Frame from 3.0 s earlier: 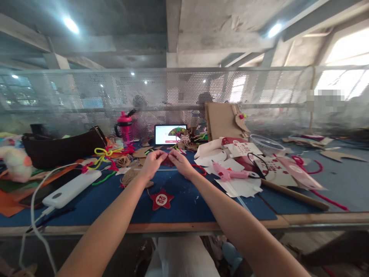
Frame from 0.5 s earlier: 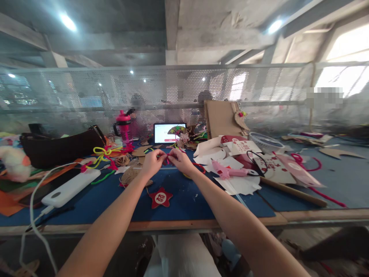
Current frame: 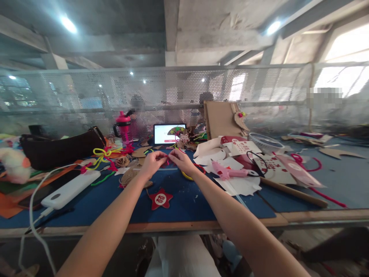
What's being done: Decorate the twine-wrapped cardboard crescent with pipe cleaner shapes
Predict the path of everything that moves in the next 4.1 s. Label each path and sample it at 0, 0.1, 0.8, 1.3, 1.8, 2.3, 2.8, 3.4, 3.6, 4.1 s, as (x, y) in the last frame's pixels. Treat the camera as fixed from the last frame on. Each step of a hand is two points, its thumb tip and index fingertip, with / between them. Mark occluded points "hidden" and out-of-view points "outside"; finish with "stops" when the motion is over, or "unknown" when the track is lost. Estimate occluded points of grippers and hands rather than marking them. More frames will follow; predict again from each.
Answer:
right hand: (169, 155)/(170, 158) (169, 156)/(170, 158) (170, 156)/(172, 158) (174, 148)/(173, 154) (169, 157)/(171, 158) (169, 158)/(170, 159) (169, 155)/(172, 157) stops

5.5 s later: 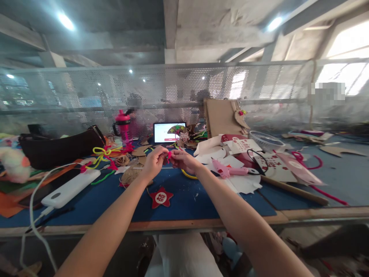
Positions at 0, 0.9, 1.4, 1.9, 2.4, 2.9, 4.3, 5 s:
small pink pipe cleaner shape: (170, 155) (172, 157) (172, 156) (170, 153) (168, 156) (168, 154) (135, 142) (134, 169)
left hand: (167, 153)/(169, 156) (170, 156)/(169, 157) (171, 155)/(171, 156) (166, 152)/(167, 153) (169, 154)/(168, 157) (170, 155)/(168, 158) (138, 138)/(137, 142) (138, 174)/(135, 172)
right hand: (171, 157)/(174, 158) (174, 157)/(175, 159) (175, 155)/(175, 159) (172, 154)/(174, 156) (170, 156)/(169, 158) (170, 155)/(170, 158) (171, 153)/(172, 161) (168, 163)/(170, 167)

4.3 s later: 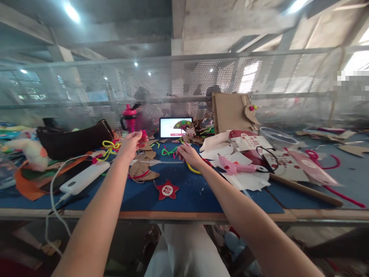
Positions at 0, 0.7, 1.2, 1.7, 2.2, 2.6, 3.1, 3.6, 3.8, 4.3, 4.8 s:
small pink pipe cleaner shape: (143, 135) (142, 162) (148, 151) (162, 146) (158, 156) (158, 156) (140, 157) (172, 136) (173, 136) (170, 142) (168, 154)
twine-wrapped cardboard crescent: (141, 172) (143, 173) (153, 164) (170, 162) (178, 149) (173, 147) (179, 146) (173, 154) (175, 153) (171, 159) (169, 179)
red star pendant: (167, 190) (167, 190) (167, 190) (175, 191) (179, 189) (179, 188) (183, 186) (183, 186) (183, 186) (183, 186) (183, 190)
translucent glue stick: (171, 162) (171, 162) (168, 154) (172, 145) (184, 135) (186, 140) (201, 137) hidden hidden hidden (218, 175)
curved red pipe cleaner: (140, 176) (140, 176) (151, 171) (161, 173) (159, 162) (155, 161) (134, 168) (129, 168) stops
left hand: (146, 132)/(145, 135) (146, 166)/(143, 165) (152, 152)/(148, 151) (165, 144)/(162, 145) (158, 154)/(158, 154) (159, 154)/(156, 155) (142, 155)/(139, 155) (172, 135)/(170, 136) (173, 134)/(171, 135) (169, 141)/(166, 142) (169, 153)/(166, 155)
right hand: (178, 147)/(178, 155) (175, 157)/(176, 161) (168, 158)/(170, 162) (167, 158)/(164, 156) (177, 147)/(174, 146) (172, 149)/(170, 145) (179, 144)/(175, 144) (173, 150)/(170, 147) (174, 150)/(171, 147) (171, 154)/(170, 155) (218, 150)/(212, 149)

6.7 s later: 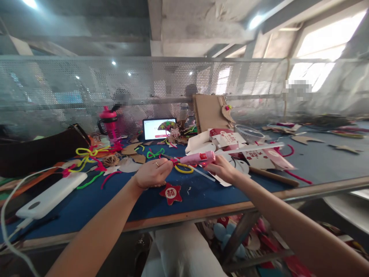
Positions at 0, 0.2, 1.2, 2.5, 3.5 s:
small pink pipe cleaner shape: (175, 162) (175, 162) (151, 144) (148, 151) (150, 151)
twine-wrapped cardboard crescent: (156, 185) (156, 185) (156, 185) (145, 169) (148, 168)
pink hot glue gun: (199, 158) (200, 159) (215, 160) (219, 164) (219, 164)
left hand: (170, 169)/(173, 168) (171, 168)/(175, 168) (149, 145)/(148, 145) (148, 151)/(145, 151) (149, 149)/(146, 150)
right hand: (206, 166)/(212, 170) (207, 166)/(213, 170) (220, 164)/(218, 158) (149, 179)/(157, 169) (153, 176)/(155, 167)

